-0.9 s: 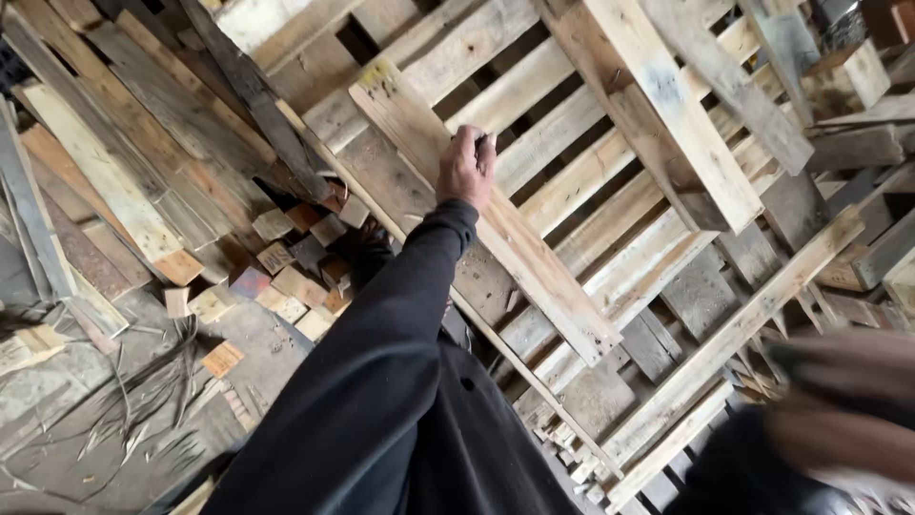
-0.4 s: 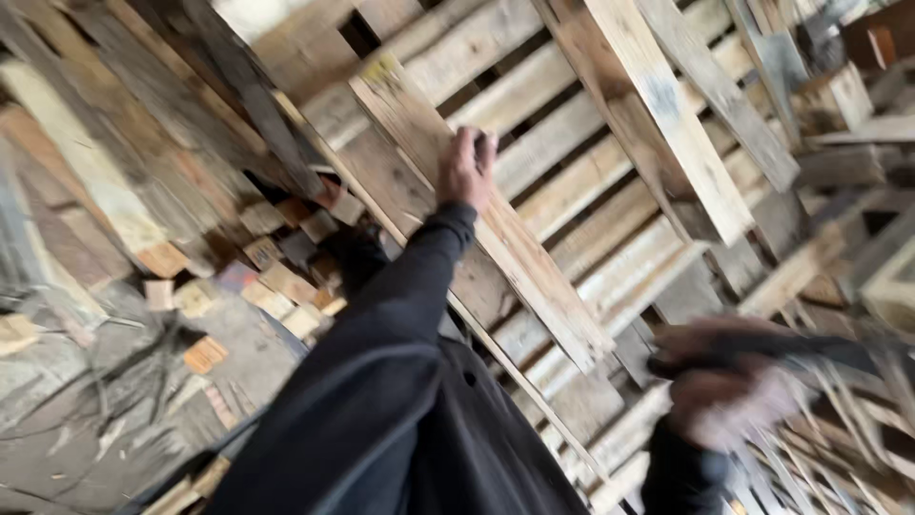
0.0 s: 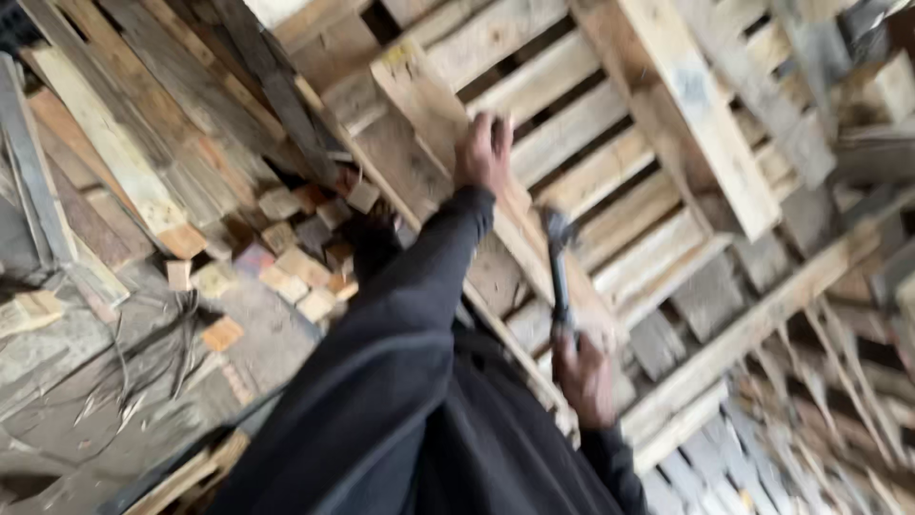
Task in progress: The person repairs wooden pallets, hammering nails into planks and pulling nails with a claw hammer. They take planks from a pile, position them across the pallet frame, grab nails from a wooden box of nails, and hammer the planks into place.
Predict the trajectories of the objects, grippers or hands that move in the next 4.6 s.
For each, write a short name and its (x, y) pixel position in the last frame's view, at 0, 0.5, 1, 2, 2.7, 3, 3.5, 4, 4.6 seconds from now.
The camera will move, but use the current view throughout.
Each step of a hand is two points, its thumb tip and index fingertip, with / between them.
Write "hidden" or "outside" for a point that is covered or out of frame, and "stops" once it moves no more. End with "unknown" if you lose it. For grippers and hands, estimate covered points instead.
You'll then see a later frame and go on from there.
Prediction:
claw hammer with black grip: (559, 286) (543, 287) (534, 292) (551, 289) (902, 397) (581, 268) (610, 274) (545, 280) (554, 273)
small steel nail: hidden (451, 181) (477, 202) (510, 209) (509, 204) hidden hidden hidden hidden
left hand: (509, 105)/(500, 117) (429, 181)/(442, 172) (459, 187)/(459, 194) (514, 205)/(510, 199) (482, 109)/(484, 100) (479, 107)/(480, 96) (483, 109)/(487, 96) (477, 96)/(484, 94) (486, 94)/(486, 95)
right hand: (557, 337)/(560, 351) (536, 326)/(527, 337) (524, 336)/(521, 340) (549, 338)/(538, 338) (830, 403)/(756, 342) (602, 333)/(582, 343) (587, 311)/(575, 314) (546, 318)/(543, 320) (545, 328)/(542, 341)

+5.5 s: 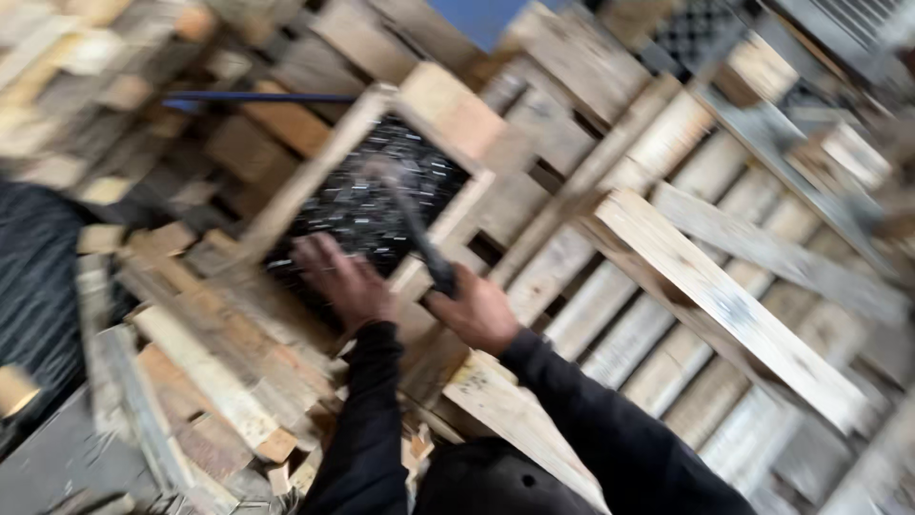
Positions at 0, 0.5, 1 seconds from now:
left hand: (355, 254)/(312, 234) (405, 277)/(395, 265) (637, 493)/(641, 473)
right hand: (431, 298)/(447, 277) (539, 356)/(538, 345) (681, 458)/(671, 450)

